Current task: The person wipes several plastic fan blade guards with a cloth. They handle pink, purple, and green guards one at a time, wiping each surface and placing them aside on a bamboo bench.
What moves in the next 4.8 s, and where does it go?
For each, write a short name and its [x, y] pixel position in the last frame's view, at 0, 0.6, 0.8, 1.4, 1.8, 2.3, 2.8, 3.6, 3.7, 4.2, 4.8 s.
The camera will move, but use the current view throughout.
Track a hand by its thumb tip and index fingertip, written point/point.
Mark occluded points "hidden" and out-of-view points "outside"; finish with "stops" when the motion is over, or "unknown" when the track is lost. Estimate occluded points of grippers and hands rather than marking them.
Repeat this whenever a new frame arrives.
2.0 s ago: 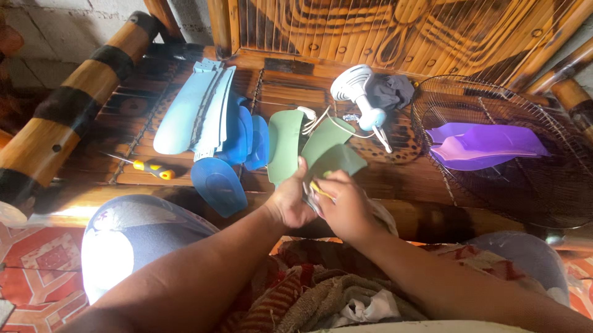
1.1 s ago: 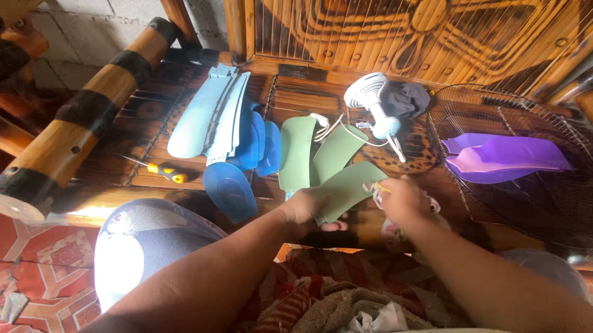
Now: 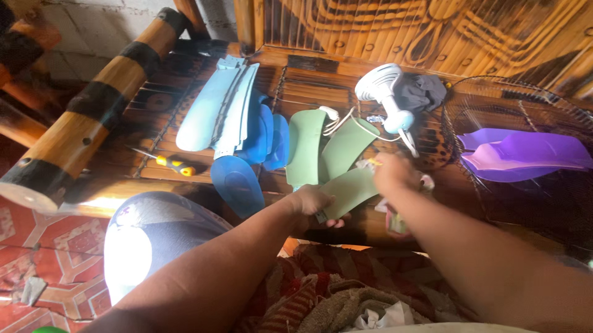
green plastic fan blade: [350, 191] [354, 189] [356, 179] [373, 178] [361, 192] [354, 198] [348, 194] [352, 194] [353, 193] [349, 186] [361, 182]
floral wiping cloth: [400, 211] [409, 212] [416, 215] [369, 237] [381, 226] [432, 203] [421, 197] [437, 205] [433, 202] [414, 209] [413, 219]
left hand: [335, 196]/[344, 205] [332, 193]/[339, 198] [334, 182]/[344, 197] [325, 156]/[345, 195] [335, 206]/[338, 203] [337, 209]/[340, 199] [329, 202]/[330, 194] [330, 201]/[329, 190] [330, 199]/[332, 190] [330, 201]/[330, 192] [332, 204]/[324, 194]
right hand: [379, 168]/[376, 160] [396, 175]/[398, 172] [350, 192]/[356, 196] [350, 213]/[343, 213] [390, 189]/[386, 173] [374, 176]/[371, 170] [367, 180]/[362, 175] [384, 177]/[390, 164] [380, 175]/[392, 164] [357, 196]/[346, 189] [345, 206]/[344, 204]

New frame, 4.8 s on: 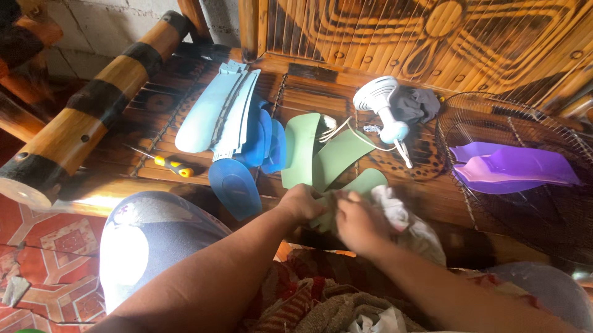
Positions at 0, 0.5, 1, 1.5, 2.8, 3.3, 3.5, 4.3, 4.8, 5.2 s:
green plastic fan blade: [357, 188] [348, 193] [350, 183] [342, 194] [357, 206] [363, 196] [361, 195] [339, 203] [361, 198] [356, 200]
floral wiping cloth: [408, 225] [425, 215] [409, 229] [399, 223] [405, 245] [417, 231] [405, 233] [411, 219] [415, 233] [445, 230]
left hand: [328, 209]/[320, 200] [326, 199]/[328, 200] [325, 192]/[329, 203] [322, 200]/[321, 202] [348, 245]/[315, 191] [328, 228]/[321, 197] [326, 232]/[319, 199] [327, 233]/[319, 202] [333, 228]/[324, 198] [330, 233]/[323, 195]
right hand: [340, 212]/[340, 210] [365, 197]/[370, 175] [351, 212]/[346, 195] [368, 181]/[370, 162] [406, 173]/[401, 169] [345, 204]/[345, 203] [331, 223]/[335, 228] [360, 195]/[361, 193] [353, 207]/[359, 216] [393, 205]/[396, 214]

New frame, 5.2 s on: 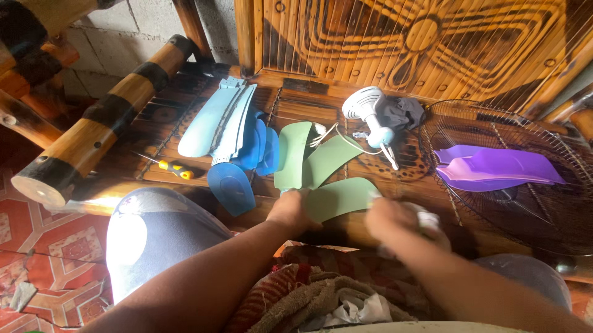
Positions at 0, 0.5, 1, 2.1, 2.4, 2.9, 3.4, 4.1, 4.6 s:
green plastic fan blade: [340, 198] [321, 160] [318, 136] [470, 163] [501, 175] [491, 177] stops
green plastic fan blade: [292, 155] [292, 155] [292, 155] [292, 155] [293, 152] [297, 160] [323, 209] [327, 203] [322, 206]
floral wiping cloth: [426, 227] [375, 213] [342, 213] [411, 210] [416, 215] [394, 217] [384, 215] [371, 224] [377, 227]
left hand: [318, 229]/[311, 195] [317, 178]/[320, 176] [330, 173]/[345, 171] [290, 181]/[276, 174] [304, 185]/[270, 172] [297, 203]/[301, 198] [323, 237]/[303, 217] [314, 236]/[304, 209] [313, 235]/[306, 210]
right hand: [378, 205]/[382, 214] [381, 166]/[370, 167] [343, 167]/[351, 165] [468, 174]/[460, 173] [454, 178]/[444, 179] [408, 156]/[403, 161] [330, 202]/[327, 191] [353, 193]/[363, 185] [328, 206]/[333, 212]

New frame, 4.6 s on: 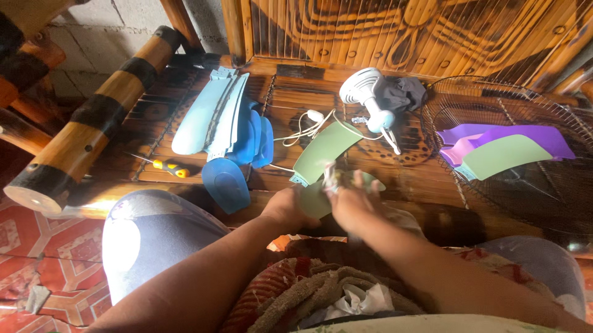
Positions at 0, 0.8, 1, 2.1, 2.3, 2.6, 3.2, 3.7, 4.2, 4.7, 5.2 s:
green plastic fan blade: [326, 194] [348, 183] [320, 189] [359, 176] [359, 180] [344, 179] [340, 177] [332, 183] [339, 188] [334, 184] [340, 184]
floral wiping cloth: [385, 213] [349, 234] [358, 220] [342, 220] [375, 221] [385, 226] [384, 225] [359, 231] [357, 239] [353, 239] [377, 230]
left hand: [318, 224]/[310, 198] [320, 216]/[309, 196] [313, 220]/[306, 190] [293, 160]/[320, 171] [282, 155]/[325, 162] [269, 156]/[319, 162] [266, 152]/[315, 155] [301, 176]/[314, 170] [302, 182]/[316, 181] [305, 182]/[320, 183] [309, 177]/[322, 171]
right hand: [333, 193]/[339, 198] [319, 201]/[311, 195] [349, 184]/[345, 150] [320, 182]/[319, 161] [310, 186]/[306, 162] [309, 207]/[290, 190] [308, 205]/[297, 188] [360, 186]/[360, 172] [356, 199]/[351, 193] [336, 188]/[334, 196] [385, 185]/[385, 182]

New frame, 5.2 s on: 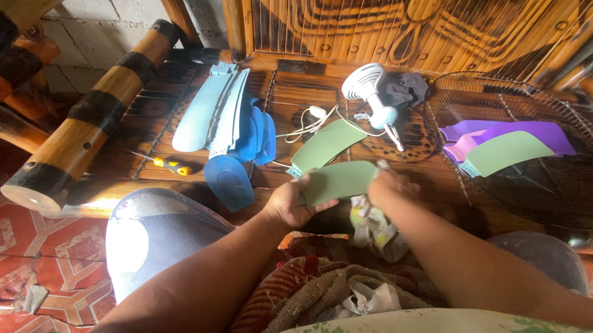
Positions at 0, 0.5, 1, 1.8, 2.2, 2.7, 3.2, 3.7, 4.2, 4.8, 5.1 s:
green plastic fan blade: [339, 181] [345, 196] [341, 181] [353, 181] [336, 191] [333, 195] [346, 187] [338, 184] [336, 183] [336, 175] [331, 165]
floral wiping cloth: [376, 227] [388, 222] [359, 240] [376, 216] [375, 224] [372, 229] [353, 242] [353, 238] [358, 234] [383, 200] [383, 197]
left hand: [307, 174]/[320, 169] [328, 232]/[310, 182] [324, 220]/[313, 207] [321, 215]/[310, 192] [320, 214]/[314, 191] [319, 213]/[318, 193] [316, 214]/[315, 194] [316, 209]/[316, 190] [315, 205]/[317, 190] [313, 196]/[316, 190] [316, 192]/[312, 177]
right hand: [383, 181]/[383, 178] [389, 176]/[387, 162] [343, 205]/[333, 194] [338, 210]/[307, 186] [370, 179]/[362, 156] [358, 181]/[348, 163] [339, 203]/[321, 181] [349, 204]/[333, 176] [359, 198]/[346, 176] [378, 161]/[388, 155] [386, 210]/[405, 212]

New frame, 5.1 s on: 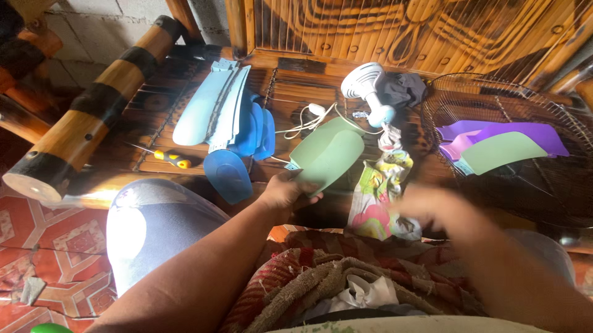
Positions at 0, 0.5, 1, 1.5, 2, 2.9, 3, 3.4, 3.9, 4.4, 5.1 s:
green plastic fan blade: [332, 161] [327, 180] [325, 180] [313, 186] [330, 165] [326, 163] [320, 179] [316, 180] [318, 181] [347, 118] [377, 154]
floral wiping cloth: [382, 194] [367, 184] [383, 158] [365, 163] [424, 166] [330, 160] [337, 160] [335, 165] [350, 166] [339, 177] [346, 213]
left hand: [315, 186]/[312, 172] [325, 193]/[321, 175] [311, 200]/[314, 186] [311, 199]/[313, 185] [307, 191]/[309, 174] [314, 199]/[314, 179] [313, 199]/[313, 181] [311, 201]/[312, 184] [311, 200]/[314, 187] [328, 175]/[330, 146] [334, 203]/[338, 181]
right hand: [385, 207]/[403, 210] [349, 140]/[344, 136] [341, 166]/[337, 152] [323, 176]/[315, 168] [439, 133]/[450, 114] [322, 176]/[312, 155] [326, 168]/[313, 154] [330, 184]/[312, 166] [336, 185]/[317, 167] [345, 136]/[353, 128] [334, 166]/[336, 151]

